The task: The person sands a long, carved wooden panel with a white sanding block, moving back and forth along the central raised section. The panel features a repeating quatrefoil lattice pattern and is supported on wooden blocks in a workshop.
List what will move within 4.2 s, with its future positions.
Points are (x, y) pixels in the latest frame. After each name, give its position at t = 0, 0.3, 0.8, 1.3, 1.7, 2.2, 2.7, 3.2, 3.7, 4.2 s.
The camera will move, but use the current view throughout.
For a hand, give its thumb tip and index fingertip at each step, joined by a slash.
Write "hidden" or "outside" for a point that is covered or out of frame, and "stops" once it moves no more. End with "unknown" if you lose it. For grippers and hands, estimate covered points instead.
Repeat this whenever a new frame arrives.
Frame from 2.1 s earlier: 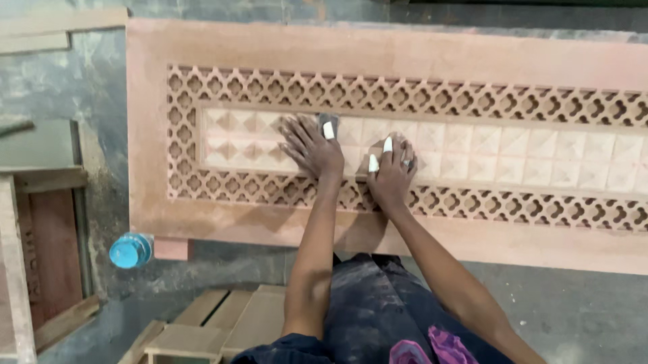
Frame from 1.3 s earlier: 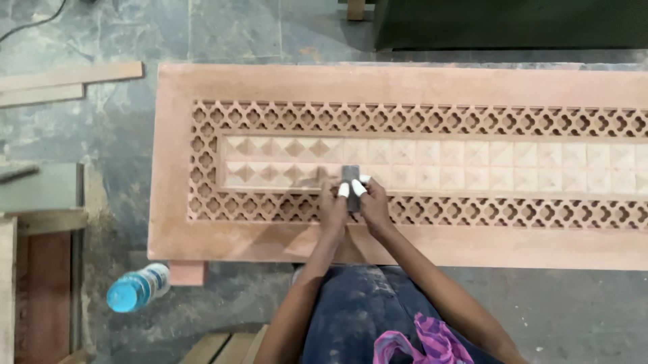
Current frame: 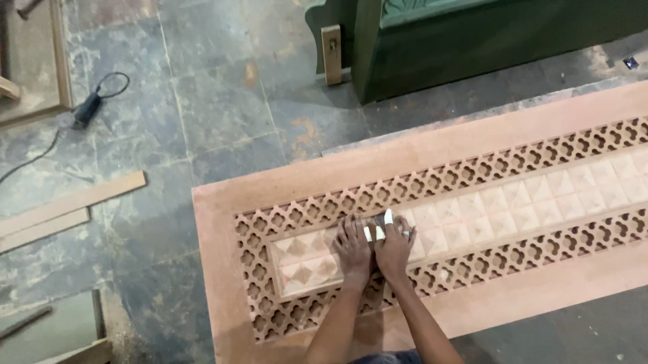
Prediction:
small grey folded sandpaper: (379, 221) (373, 224) (371, 227) (372, 232) (375, 243) (376, 222) (375, 237) (375, 243) (376, 252) (386, 255)
right hand: (377, 233)/(385, 224) (387, 238)/(386, 228) (376, 248)/(380, 232) (372, 245)/(380, 225) (378, 246)/(385, 227) (376, 245)/(386, 228) (376, 246)/(382, 231) (377, 259)/(384, 244) (395, 261)/(396, 243) (399, 264)/(404, 240)

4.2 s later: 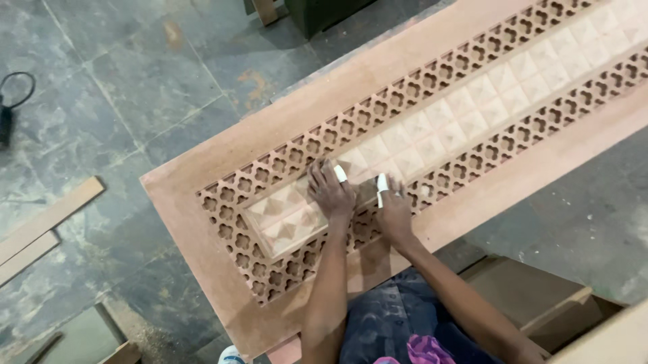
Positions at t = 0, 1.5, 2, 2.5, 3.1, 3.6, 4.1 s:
small grey folded sandpaper: (371, 187) (354, 153) (349, 168) (350, 163) (372, 152) (373, 172) (387, 175)
right hand: (386, 192)/(385, 167) (365, 183)/(368, 168) (361, 180)/(362, 158) (360, 181)/(363, 157) (382, 171)/(380, 162) (380, 174)/(379, 165) (393, 183)/(388, 171)

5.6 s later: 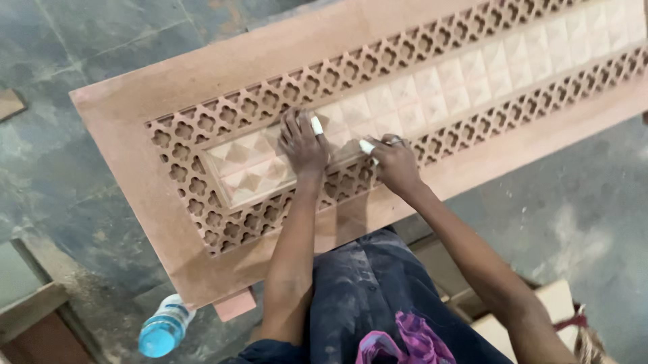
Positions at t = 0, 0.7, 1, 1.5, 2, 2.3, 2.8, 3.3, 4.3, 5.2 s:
small grey folded sandpaper: (366, 145) (359, 148) (348, 133) (353, 137) (351, 132) (343, 113) (334, 102) (346, 136) (326, 115) (322, 123)
left hand: (315, 127)/(302, 110) (322, 144)/(303, 133) (338, 155)/(319, 147) (339, 151)/(319, 145) (341, 148)/(317, 143) (338, 149)/(317, 142) (341, 149)/(319, 141) (337, 147)/(316, 140) (335, 148)/(311, 141) (326, 146)/(308, 142)
right hand: (382, 161)/(372, 148) (378, 148)/(361, 147) (371, 145)/(357, 148) (363, 128)/(353, 128) (363, 134)/(355, 133) (361, 134)/(350, 129) (356, 124)/(366, 122) (357, 148)/(342, 135) (344, 139)/(330, 135) (338, 129)/(335, 127)

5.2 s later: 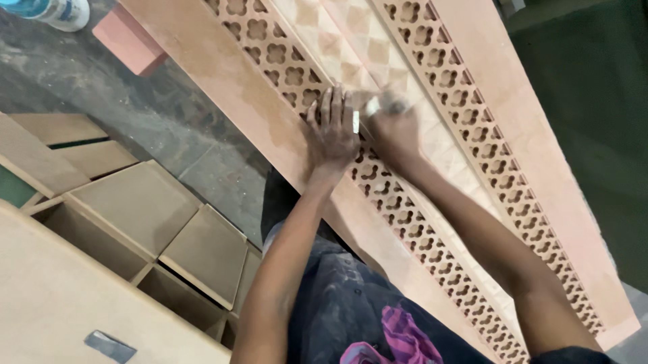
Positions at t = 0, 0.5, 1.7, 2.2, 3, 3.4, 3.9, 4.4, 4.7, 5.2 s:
small grey folded sandpaper: (381, 100) (403, 85) (385, 103) (400, 94) (404, 91) (436, 146) (426, 135) (382, 57) (389, 120) (379, 75)
left hand: (350, 117)/(347, 93) (349, 121)/(346, 100) (352, 119)/(348, 93) (355, 127)/(347, 96) (351, 117)/(342, 93) (352, 125)/(341, 100) (344, 131)/(332, 96) (354, 128)/(339, 101) (366, 130)/(359, 107) (377, 81)/(373, 59)
right hand: (378, 121)/(381, 116) (391, 104)/(390, 116) (390, 109)/(400, 103) (403, 107)/(406, 99) (409, 127)/(405, 117) (430, 154)/(435, 141) (434, 145)/(445, 130) (387, 91)/(390, 74) (394, 118)/(393, 105) (405, 152)/(429, 142)

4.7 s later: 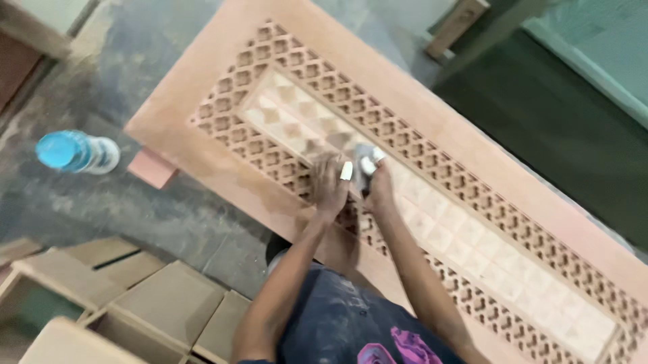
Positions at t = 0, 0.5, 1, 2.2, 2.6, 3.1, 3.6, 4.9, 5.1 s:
small grey folded sandpaper: (364, 158) (351, 129) (349, 140) (362, 128) (367, 127) (360, 137) (367, 136) (364, 142) (371, 147)
left hand: (348, 169)/(338, 155) (351, 133)/(342, 120) (348, 143)/(349, 126) (372, 166)/(371, 134) (381, 161)/(378, 132) (373, 161)/(375, 131) (366, 173)/(372, 139) (351, 179)/(362, 150) (344, 187)/(361, 158)
right hand: (367, 155)/(364, 146) (387, 178)/(405, 165) (384, 167)/(408, 160) stops

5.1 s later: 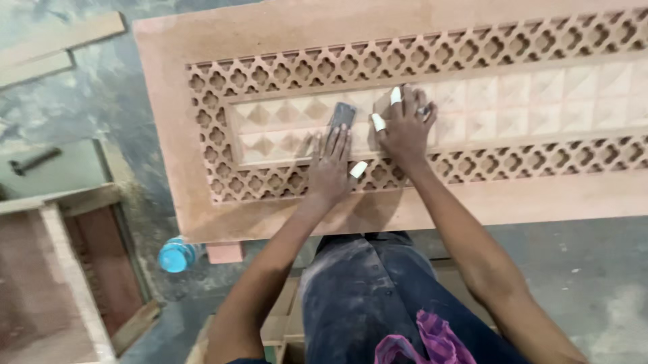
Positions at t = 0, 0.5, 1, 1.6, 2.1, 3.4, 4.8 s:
small grey folded sandpaper: (342, 116) (351, 119) (355, 119) (320, 150) (324, 145) (325, 144) (321, 135)
left hand: (348, 173)/(341, 136) (341, 167)/(347, 135) (340, 157)/(355, 133) (322, 186)/(337, 156) (319, 164)/(339, 147) (308, 170)/(327, 161) (314, 144)/(329, 132)
right hand: (367, 120)/(390, 93) (373, 129)/(391, 113) (372, 146)/(386, 125) (371, 139)/(390, 123) (366, 146)/(382, 128) (360, 154)/(374, 140) (361, 153)/(378, 134)

